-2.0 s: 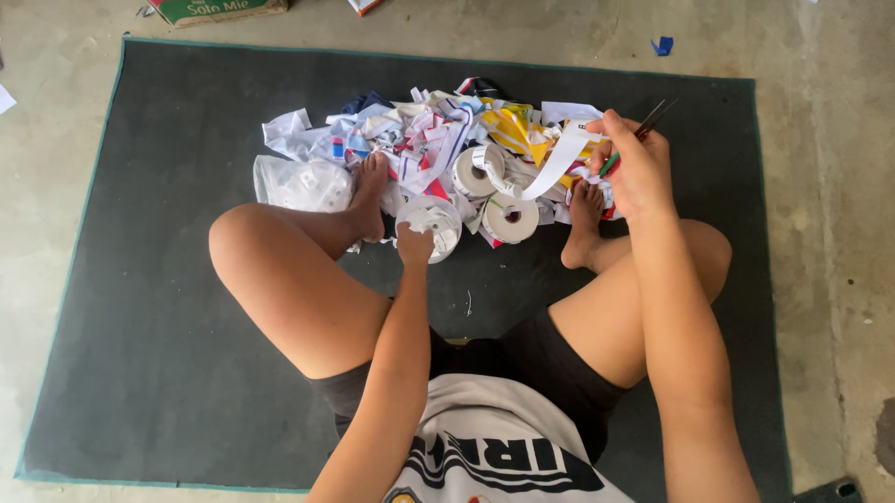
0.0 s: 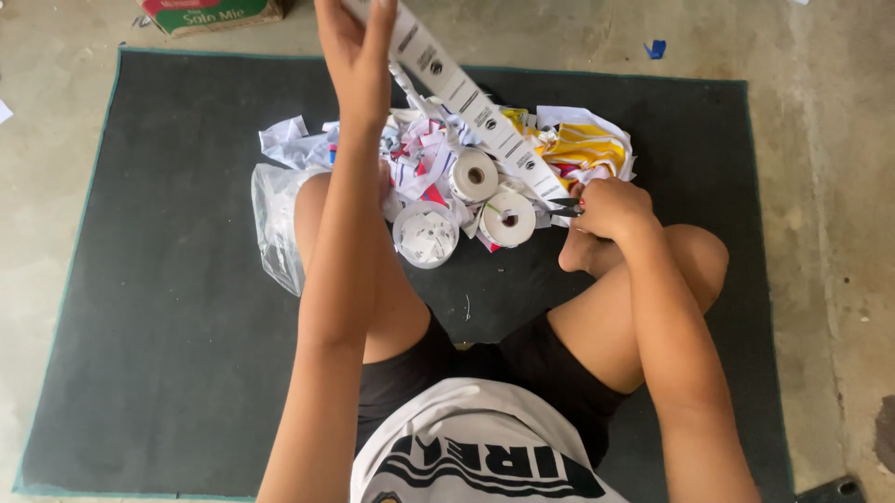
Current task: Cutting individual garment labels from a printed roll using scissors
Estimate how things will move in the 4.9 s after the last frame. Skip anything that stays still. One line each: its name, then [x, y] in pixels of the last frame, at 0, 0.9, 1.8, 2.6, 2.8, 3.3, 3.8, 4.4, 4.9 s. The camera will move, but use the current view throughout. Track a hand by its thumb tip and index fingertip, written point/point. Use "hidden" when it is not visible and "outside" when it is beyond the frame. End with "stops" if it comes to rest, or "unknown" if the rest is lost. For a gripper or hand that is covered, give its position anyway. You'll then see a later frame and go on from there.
small thread snips (scissors): [569, 207] [576, 168] [569, 160] [581, 128] [583, 129] [572, 133] [570, 126] [567, 129] [556, 132]
white printed label strip: [468, 101] [521, 162] [503, 132] [512, 146] [513, 145] [517, 148] [518, 151] [521, 153] [511, 150]
left hand: [388, 7]/outside [522, 156]/[516, 119] [498, 148]/[502, 105] [514, 162]/[509, 97] [513, 161]/[508, 98] [516, 165]/[515, 101] [520, 170]/[519, 104] [522, 172]/[517, 103] [514, 154]/[509, 104]
right hand: [578, 222]/[586, 209] [538, 183]/[529, 180] [530, 178]/[529, 163] [570, 140]/[578, 106] [569, 137]/[579, 111] [551, 139]/[571, 106] [554, 131]/[574, 93] [554, 132]/[571, 101] [545, 139]/[561, 104]

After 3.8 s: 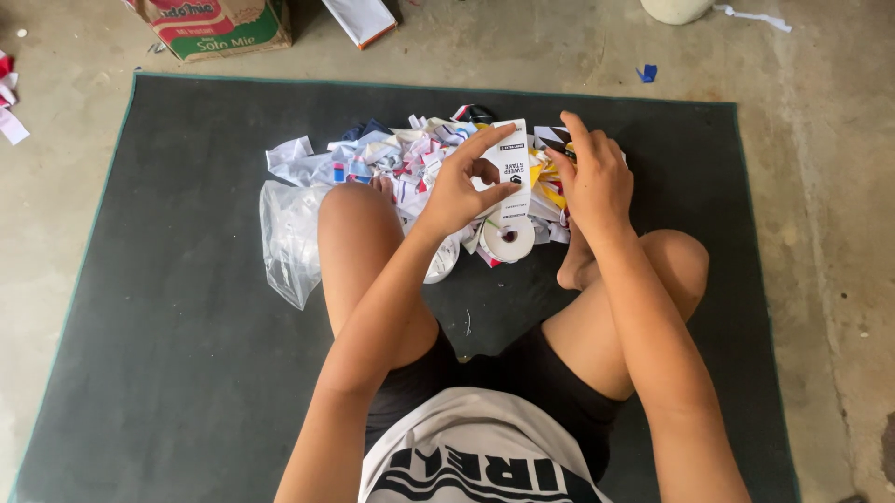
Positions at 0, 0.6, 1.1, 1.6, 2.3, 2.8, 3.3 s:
small thread snips (scissors): [562, 145] [560, 148] [550, 151] [544, 150] [536, 159] [530, 162] [528, 161]
right hand: [548, 150]/[566, 115] [547, 151]/[563, 123] [540, 158]/[554, 125] [542, 154]/[551, 121] [539, 158]/[536, 127] [538, 160]/[530, 128] [537, 159]/[529, 127]

